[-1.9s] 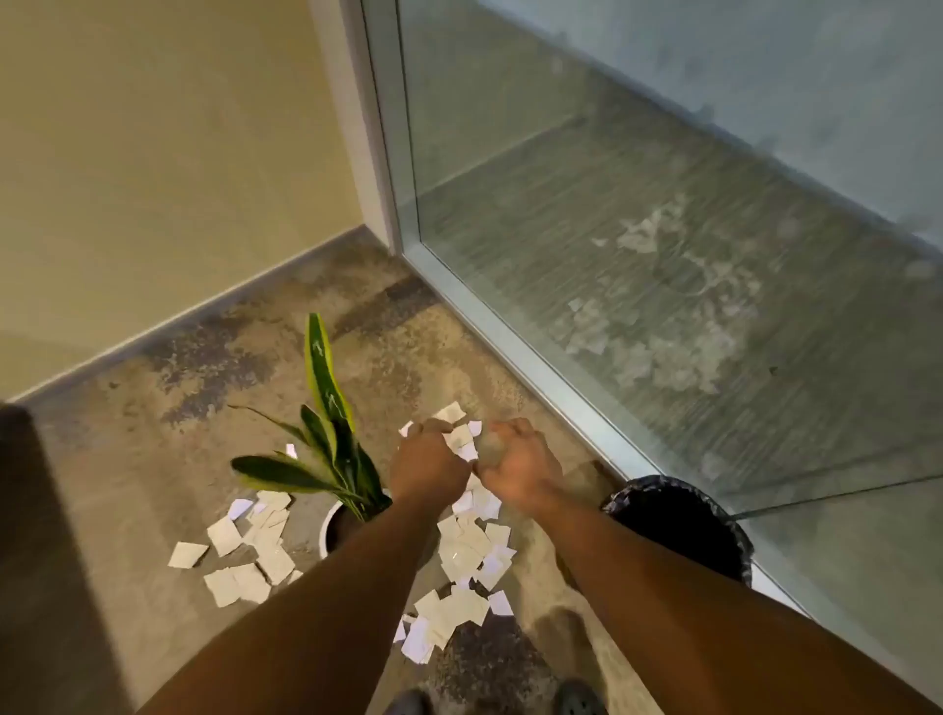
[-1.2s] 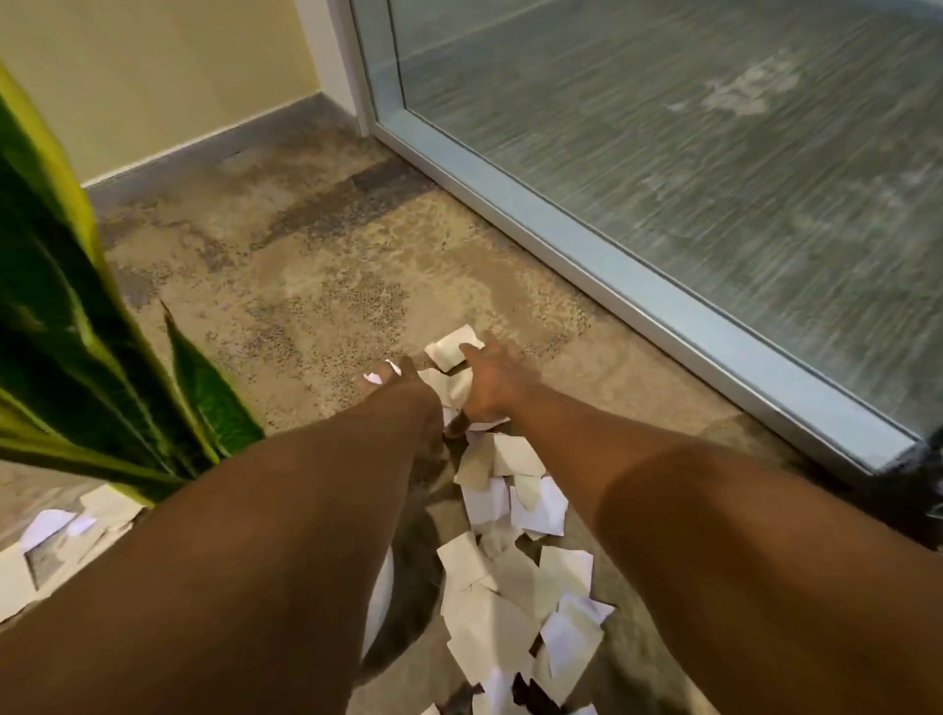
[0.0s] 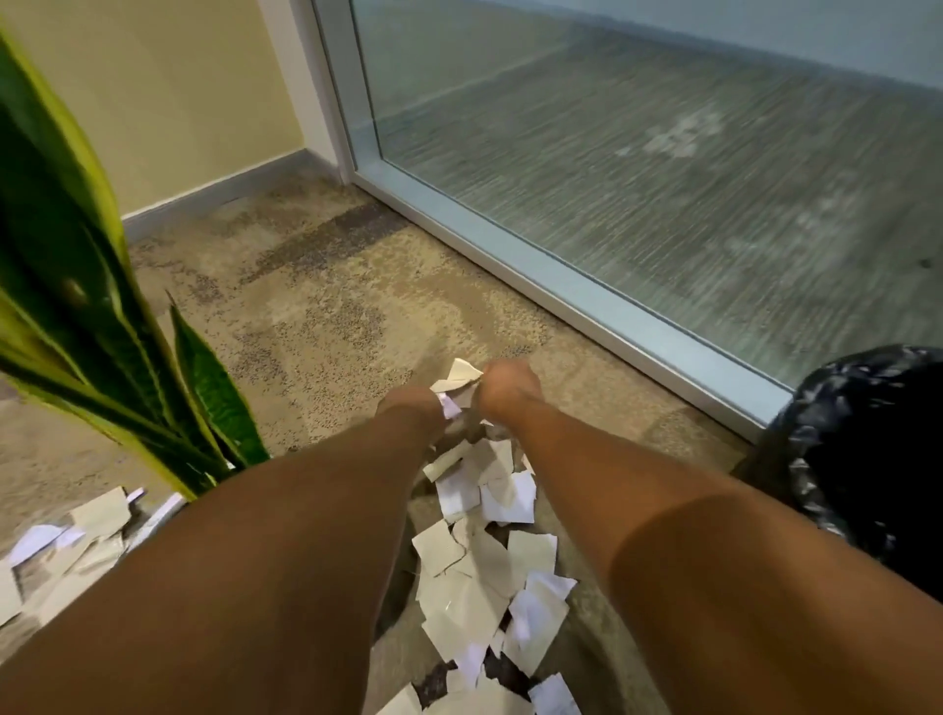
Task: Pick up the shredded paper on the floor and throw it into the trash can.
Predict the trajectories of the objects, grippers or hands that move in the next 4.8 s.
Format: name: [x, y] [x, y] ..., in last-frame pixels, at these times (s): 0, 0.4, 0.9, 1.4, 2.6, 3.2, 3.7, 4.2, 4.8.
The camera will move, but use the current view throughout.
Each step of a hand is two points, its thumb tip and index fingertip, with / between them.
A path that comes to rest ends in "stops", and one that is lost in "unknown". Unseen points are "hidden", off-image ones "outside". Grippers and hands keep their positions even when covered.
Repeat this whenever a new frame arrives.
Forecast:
bunch of torn paper scraps: [455, 389] [487, 338] [752, 267] outside hidden hidden hidden hidden hidden
bunch of torn paper scraps: [483, 479] [483, 479] [483, 479] [483, 479] [483, 479] [492, 478] [490, 487] [512, 470] [657, 338]
left hand: [434, 413]/[423, 414] [460, 382]/[443, 379] [691, 337]/[675, 342] outside/[912, 439] [491, 431]/[500, 421] [485, 543]/[484, 435] [480, 519]/[479, 456] [489, 490]/[482, 482] [629, 378]/[624, 349]
right hand: [482, 410]/[485, 397] [531, 350]/[524, 340] [823, 275]/[820, 260] outside [552, 405]/[556, 389] [509, 540]/[506, 443] [498, 510]/[494, 455] [548, 476]/[535, 446] [715, 364]/[700, 345]

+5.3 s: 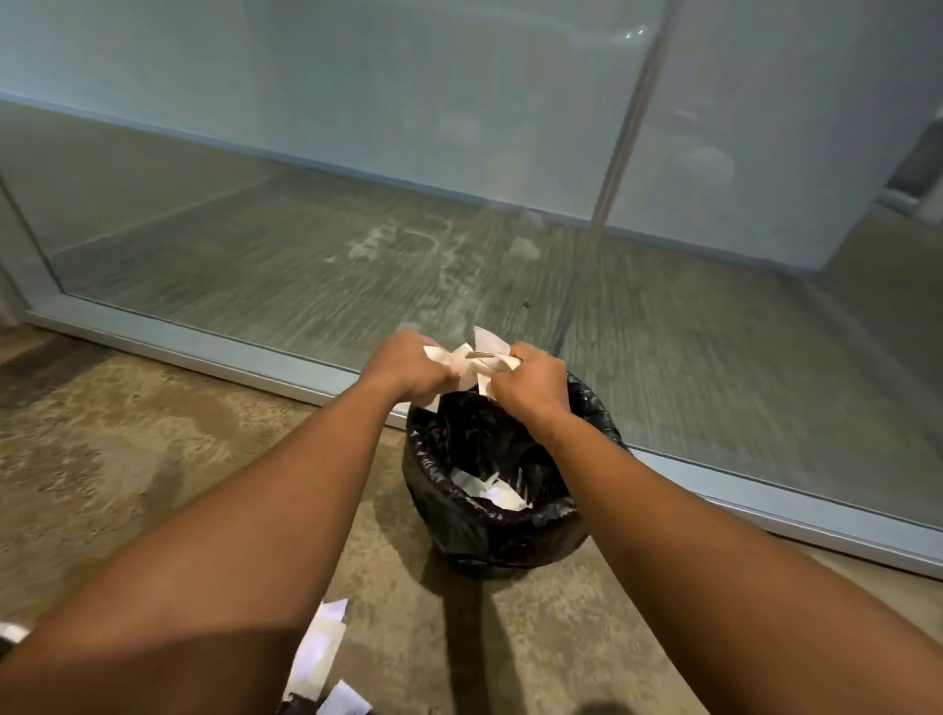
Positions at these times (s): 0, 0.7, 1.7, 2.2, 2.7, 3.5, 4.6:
bunch of torn paper scraps: [470, 364] [482, 480] hidden hidden hidden hidden hidden
bunch of torn paper scraps: [315, 649] [315, 649] [315, 649] [276, 663] [289, 679] [262, 465] [487, 451]
left hand: [456, 379]/[450, 374] [457, 383]/[453, 372] [267, 564]/[245, 531] [260, 670]/[248, 558] [246, 711]/[245, 647] [240, 479]/[224, 478] [490, 416]/[481, 423]
right hand: [495, 374]/[498, 375] [471, 403]/[482, 380] [241, 532]/[262, 484] [254, 625]/[254, 543] [322, 664]/[302, 619] [309, 447]/[295, 425] [505, 410]/[521, 404]

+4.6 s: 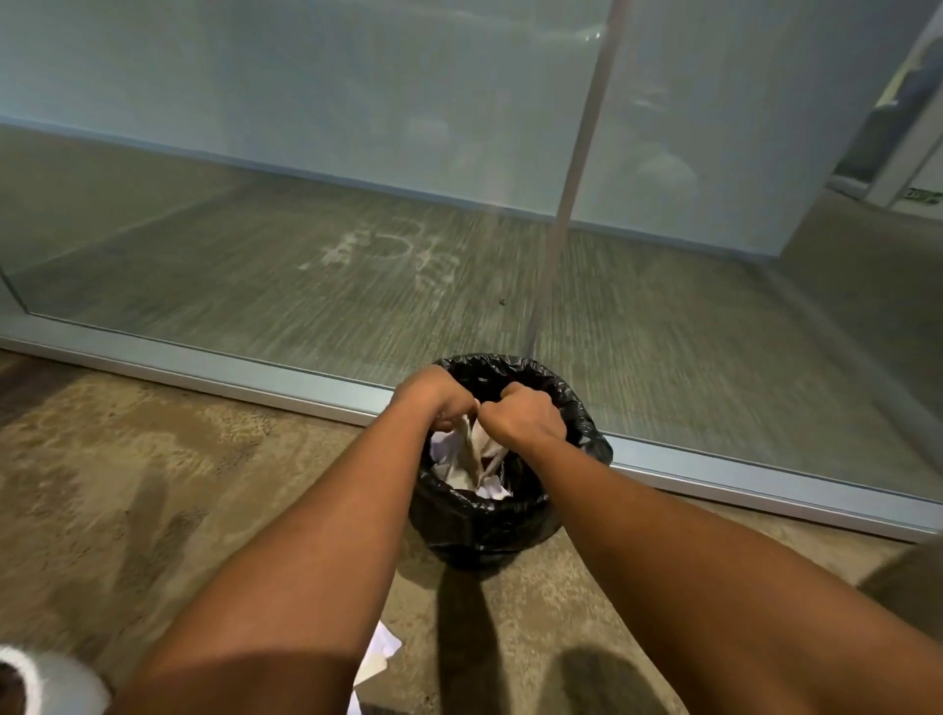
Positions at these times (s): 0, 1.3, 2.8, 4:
bunch of torn paper scraps: [469, 447] [469, 477] hidden hidden
left hand: [470, 413]/[461, 420] [245, 632]/[227, 616] outside outside
right hand: [483, 405]/[498, 399] [248, 569]/[258, 527] outside outside/[320, 702]

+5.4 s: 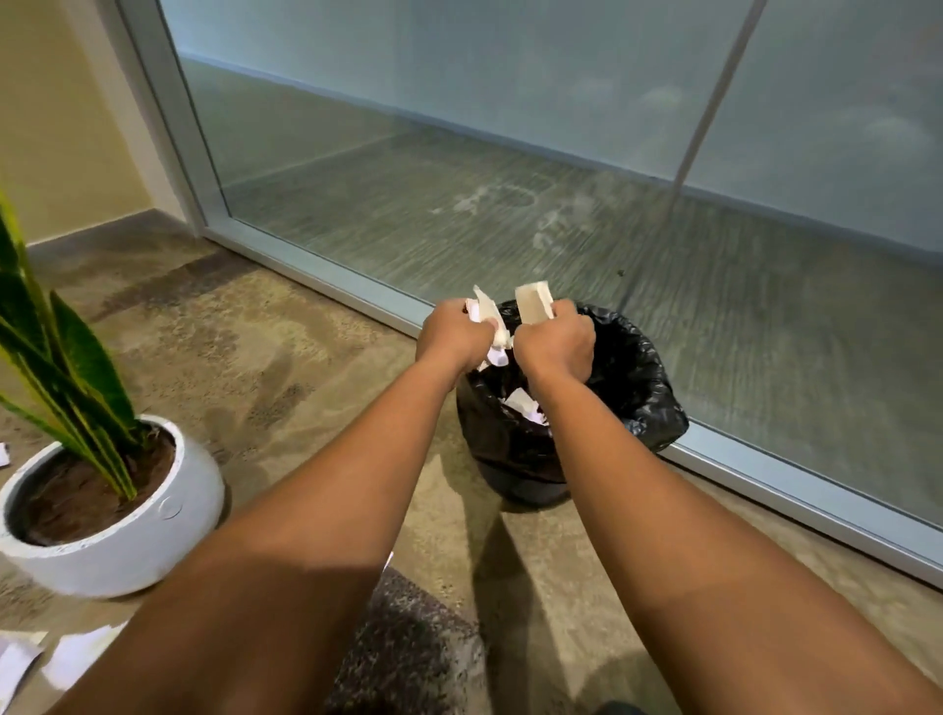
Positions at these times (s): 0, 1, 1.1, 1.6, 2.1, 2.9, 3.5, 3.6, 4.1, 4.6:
bunch of torn paper scraps: [510, 317] [537, 414] [537, 414] hidden hidden hidden hidden hidden hidden hidden
small white paper scrap: [369, 562] [369, 562] [369, 562] [369, 562] [362, 569] [356, 481] [458, 329] [489, 329] hidden hidden
small white paper scrap: [188, 660] [188, 660] [188, 660] hidden hidden [333, 496] [426, 322] [464, 320] hidden hidden
left hand: [493, 322]/[492, 320] [339, 394]/[346, 389] [326, 424]/[330, 419] [318, 522]/[307, 509] [315, 549]/[286, 532] [328, 496]/[336, 494] [449, 320]/[440, 326] [481, 323]/[479, 323] [457, 342]/[460, 333] [278, 502]/[286, 493]
right hand: [535, 328]/[549, 309] [372, 395]/[367, 385] [359, 423]/[352, 418] [364, 518]/[353, 517] [375, 567]/[354, 545] [372, 476]/[369, 474] [481, 319]/[474, 315] [513, 316]/[507, 319] [477, 331]/[483, 325] [304, 491]/[307, 482]

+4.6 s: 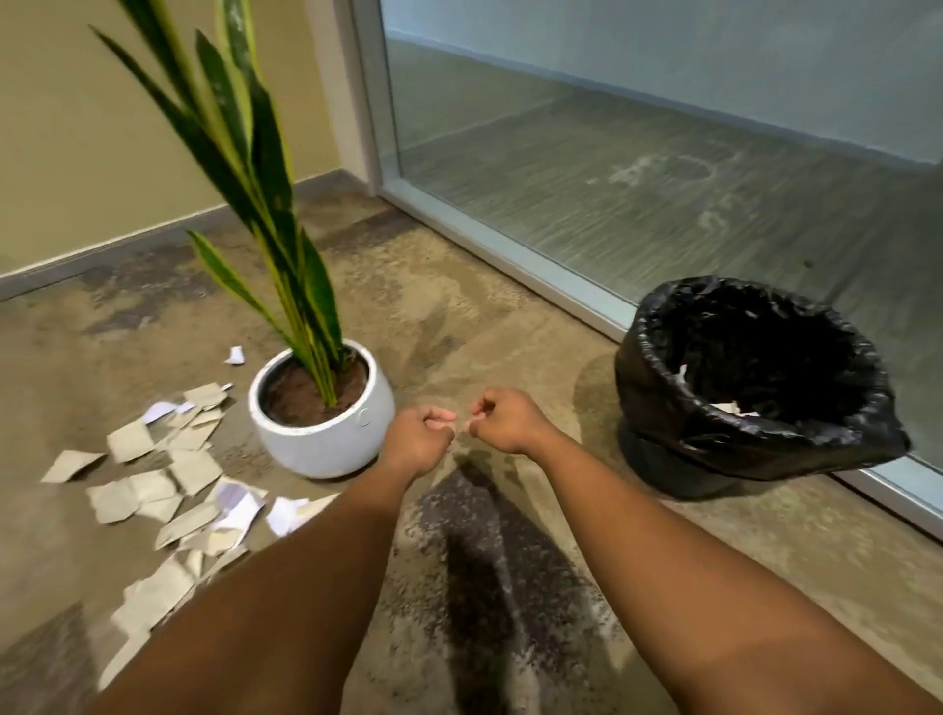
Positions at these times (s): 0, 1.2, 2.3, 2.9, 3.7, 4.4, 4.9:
bunch of white and beige paper scraps: [312, 512] [300, 551] [345, 559] [429, 470] [680, 288] [709, 395] [709, 395]
left hand: [449, 432]/[457, 426] [299, 592]/[276, 555] [328, 550]/[306, 559] [425, 481]/[397, 484] [687, 281]/[682, 272] [757, 324]/[762, 307] [535, 325]/[540, 314]
right hand: [474, 427]/[474, 420] [322, 542]/[311, 497] [381, 553]/[385, 538] [451, 467]/[456, 448] [688, 296]/[697, 303] [746, 327]/[763, 323] [532, 342]/[529, 334]

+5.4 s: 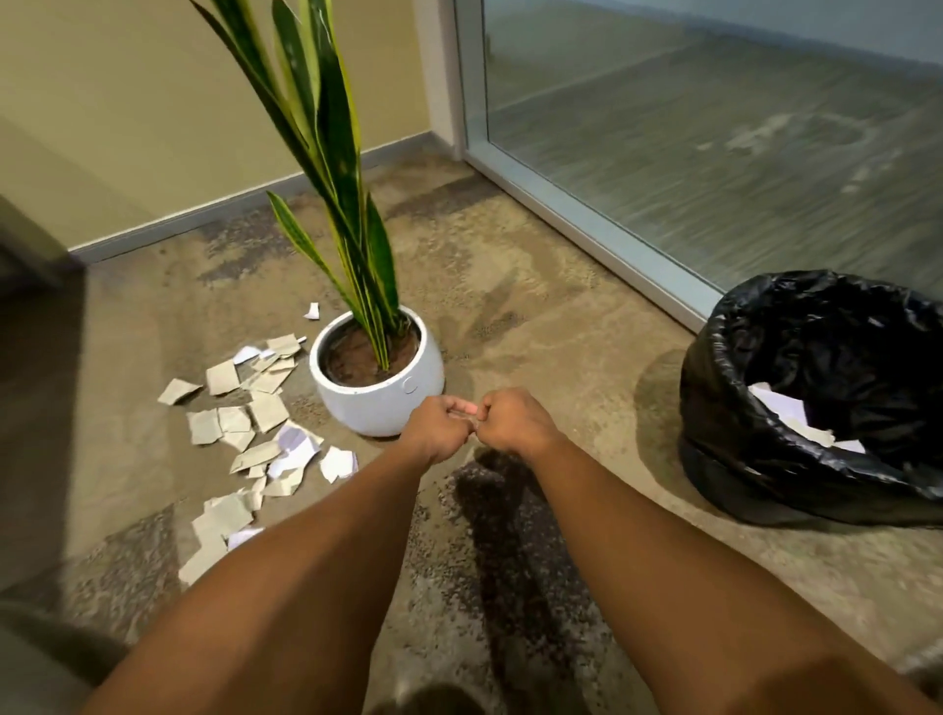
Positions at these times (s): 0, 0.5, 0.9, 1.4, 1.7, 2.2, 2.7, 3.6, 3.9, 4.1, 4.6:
large bunch of torn paper scraps: [221, 531] [221, 531] [221, 531] [209, 550] [214, 550] [221, 543] [247, 501] [288, 482] [335, 483] [370, 472] [468, 393]
left hand: [467, 428]/[480, 422] [357, 481]/[365, 467] [264, 509]/[245, 486] [226, 518]/[180, 511] [246, 516]/[199, 515] [238, 513]/[232, 519] [269, 492]/[257, 485] [294, 489]/[289, 499] [329, 497]/[323, 503] [362, 484]/[358, 480] [469, 407]/[461, 410]
right hand: [478, 426]/[482, 424] [387, 489]/[390, 471] [283, 525]/[298, 481] [217, 586]/[254, 532] [237, 570]/[237, 526] [242, 536]/[253, 531] [292, 478]/[312, 449] [315, 489]/[328, 475] [369, 492]/[383, 472] [405, 478]/[421, 461] [510, 392]/[515, 379]

